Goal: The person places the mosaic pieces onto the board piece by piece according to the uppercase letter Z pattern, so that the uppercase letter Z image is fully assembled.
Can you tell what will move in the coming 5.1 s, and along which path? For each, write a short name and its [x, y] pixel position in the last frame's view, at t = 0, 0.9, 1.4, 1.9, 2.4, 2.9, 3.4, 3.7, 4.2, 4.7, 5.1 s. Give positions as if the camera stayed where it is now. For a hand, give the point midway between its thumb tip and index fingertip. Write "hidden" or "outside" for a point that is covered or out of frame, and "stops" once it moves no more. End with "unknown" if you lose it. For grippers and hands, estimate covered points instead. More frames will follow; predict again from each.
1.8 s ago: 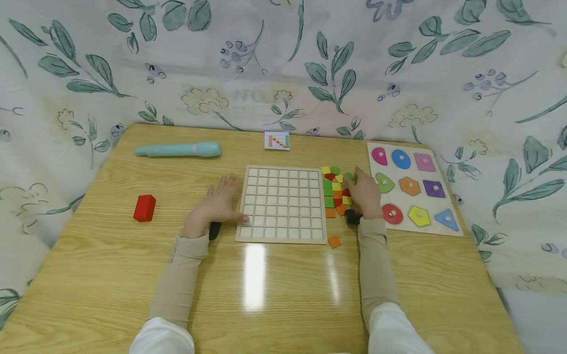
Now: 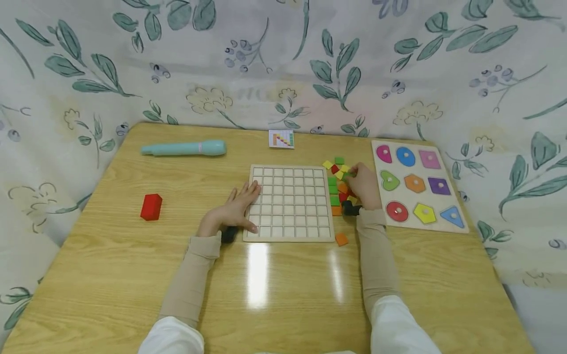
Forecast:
green square tile: [346, 176] [268, 173] stops
green square tile: [339, 160] [339, 160] [339, 160] [344, 168] [344, 173] [344, 177] [343, 182] [338, 172] [282, 171] stops
right hand: [342, 174] [264, 169] [323, 157] [333, 168] [332, 175] [335, 181] [340, 184] [332, 174] [276, 167] [283, 165] [334, 177]

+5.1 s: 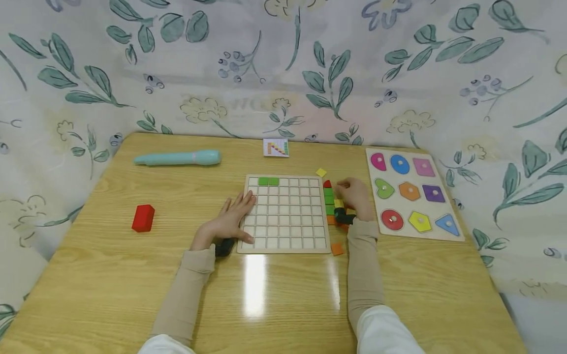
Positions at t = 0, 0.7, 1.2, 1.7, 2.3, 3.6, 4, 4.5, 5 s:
green square tile: [328, 192] [327, 188] [297, 177] [283, 181] stops
green square tile: [329, 201] [329, 201] [329, 201] [329, 201] [329, 201] [321, 183] [296, 178] stops
right hand: [329, 184] [323, 182] [296, 173] [277, 179] [315, 178] [320, 182] [294, 176] [285, 182] [318, 190]

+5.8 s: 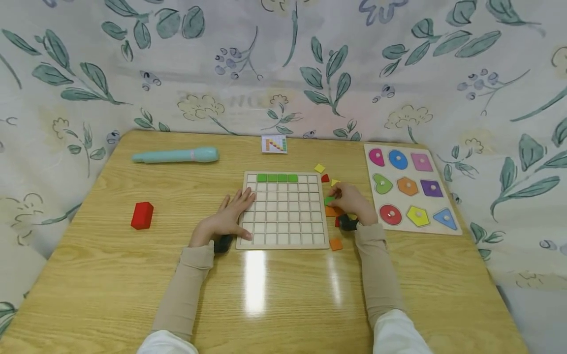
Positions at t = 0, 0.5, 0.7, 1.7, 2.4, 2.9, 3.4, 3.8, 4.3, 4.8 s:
green square tile: [330, 200] [314, 180] [302, 177] stops
yellow square tile: [335, 183] hidden hidden hidden [333, 182] [305, 181] [292, 187] stops
right hand: [323, 200] [311, 178] [299, 175] [324, 176] [330, 176] [302, 178] [287, 184] [298, 173] [317, 173] [319, 177]

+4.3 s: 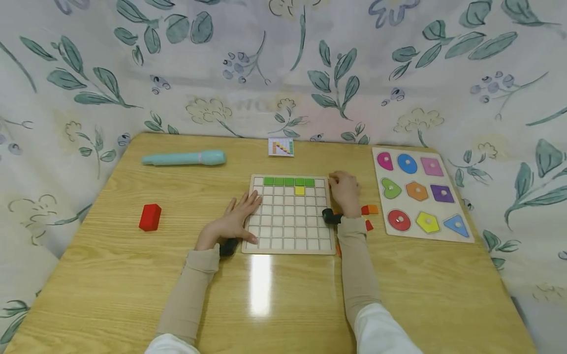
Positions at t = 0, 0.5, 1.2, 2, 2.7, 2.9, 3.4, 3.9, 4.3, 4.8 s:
yellow square tile: [330, 178] [332, 181] [329, 180] [288, 199] stops
yellow square tile: [349, 203] [349, 203] [349, 203] [349, 203] [347, 201] [343, 198] [327, 185] [281, 202] [277, 212] [277, 207]
right hand: [323, 177] [326, 180] [319, 181] [282, 196] [342, 203] [338, 199] [320, 182] [275, 202] [270, 205] [268, 208]

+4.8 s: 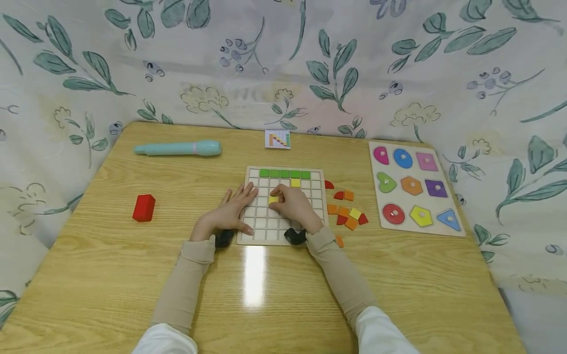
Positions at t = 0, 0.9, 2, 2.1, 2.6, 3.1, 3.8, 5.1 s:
yellow square tile: [355, 213] [356, 212] [338, 189] [338, 189] [336, 192] [331, 188] [263, 210] [262, 211]
right hand: [264, 200] [352, 209] [333, 192] [333, 191] [329, 189] [323, 188] [256, 207] [320, 229]

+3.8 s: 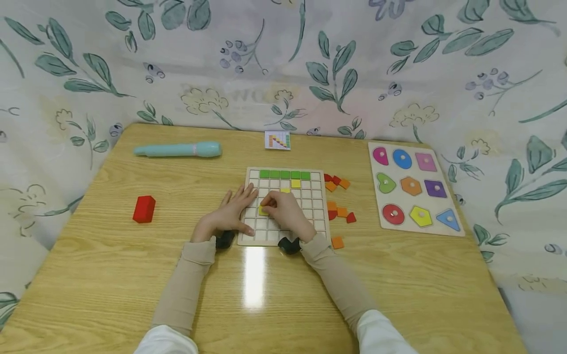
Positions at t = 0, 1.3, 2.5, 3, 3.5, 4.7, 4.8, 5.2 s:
orange square tile: [338, 243] [338, 243] [336, 235] [328, 210] [267, 221] [261, 224] stops
right hand: [256, 208] [321, 230] [332, 236] [323, 217] [260, 218] [331, 181] [337, 180] [339, 184]

